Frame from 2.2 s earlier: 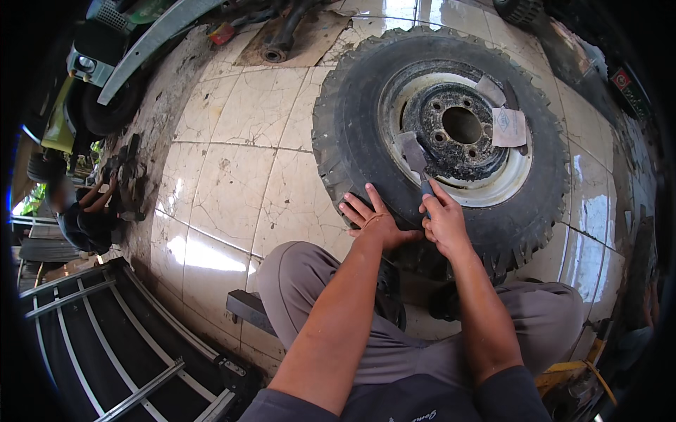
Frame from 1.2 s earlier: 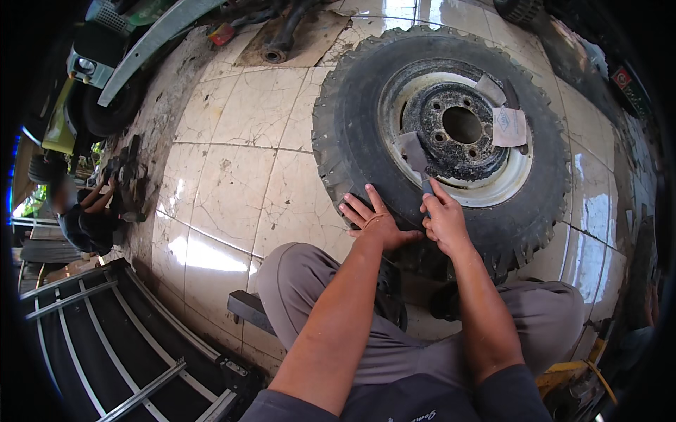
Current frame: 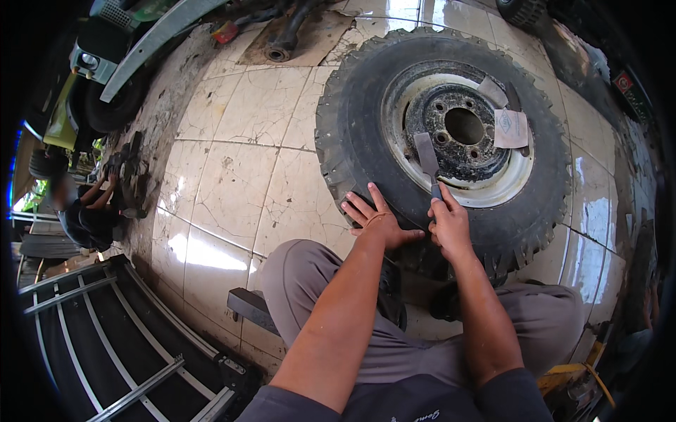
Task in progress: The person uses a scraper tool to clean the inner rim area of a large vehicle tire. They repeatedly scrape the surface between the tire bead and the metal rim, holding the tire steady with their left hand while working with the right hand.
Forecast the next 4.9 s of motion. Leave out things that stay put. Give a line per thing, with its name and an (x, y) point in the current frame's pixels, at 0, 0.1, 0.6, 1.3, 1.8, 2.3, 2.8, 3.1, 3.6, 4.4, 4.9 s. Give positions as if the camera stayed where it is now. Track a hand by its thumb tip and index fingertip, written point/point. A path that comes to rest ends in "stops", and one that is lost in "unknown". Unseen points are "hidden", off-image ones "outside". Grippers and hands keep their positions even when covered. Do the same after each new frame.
metal scraper with blue handle: (431, 169) (418, 176) (428, 170) (418, 174) (428, 166) (417, 179) (433, 171) (433, 171) (424, 179) (431, 160) (422, 176)

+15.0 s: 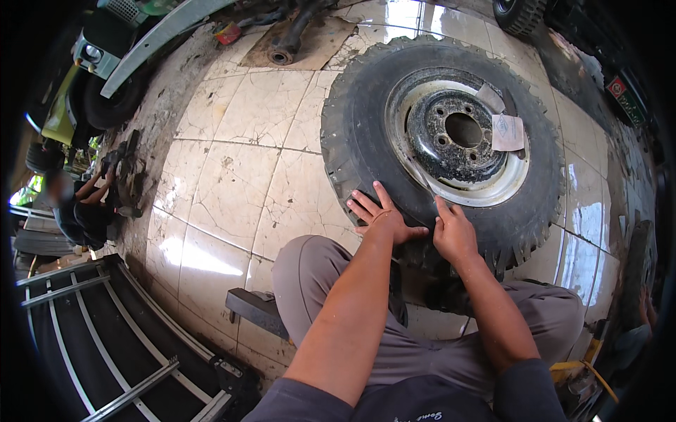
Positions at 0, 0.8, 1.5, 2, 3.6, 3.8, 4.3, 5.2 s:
metal scraper with blue handle: (428, 188) (429, 179) (428, 186) (428, 178) (427, 181) (431, 182) (428, 185) (458, 161)
right hand: (440, 219)/(437, 194) (438, 214)/(437, 189) (438, 215)/(438, 191) (438, 215)/(438, 188) (442, 216)/(441, 192) (442, 214)/(441, 190) (439, 215)/(439, 190) (474, 194)/(471, 167)

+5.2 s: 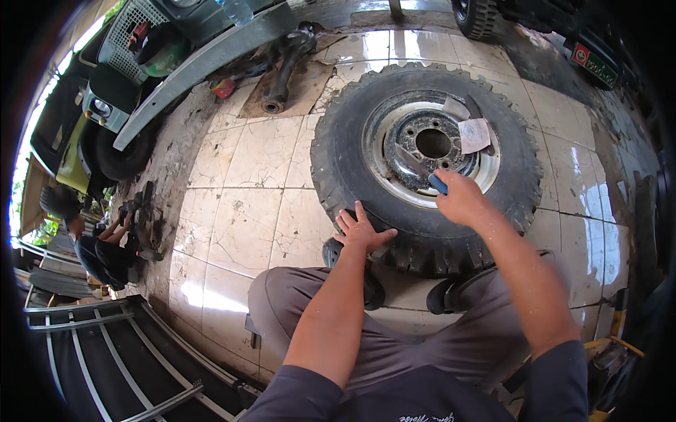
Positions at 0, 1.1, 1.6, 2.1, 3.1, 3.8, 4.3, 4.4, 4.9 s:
metal scraper with blue handle: (423, 172) (397, 187) (395, 185) (397, 188) (397, 184) (399, 192) (404, 174) (408, 171) (395, 186)
right hand: (441, 196)/(436, 175) (405, 211)/(403, 188) (403, 211)/(401, 187) (408, 213)/(403, 189) (409, 215)/(404, 189) (414, 219)/(410, 193) (413, 195)/(415, 181) (413, 195)/(415, 180) (408, 207)/(405, 191)

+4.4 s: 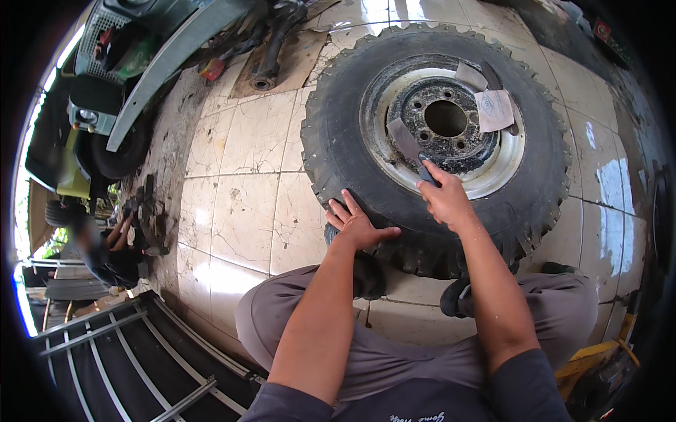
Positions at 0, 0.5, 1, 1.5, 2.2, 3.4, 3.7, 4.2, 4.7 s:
metal scraper with blue handle: (413, 154) (398, 171) (406, 163) (405, 162) (399, 173) (415, 134) (412, 140) (409, 144) (405, 154)
right hand: (420, 185)/(423, 165) (415, 197)/(411, 176) (417, 188)/(415, 162) (420, 192)/(414, 167) (415, 200)/(408, 181) (432, 160)/(427, 145) (430, 160)/(424, 145) (430, 162)/(423, 146) (428, 173)/(422, 157)

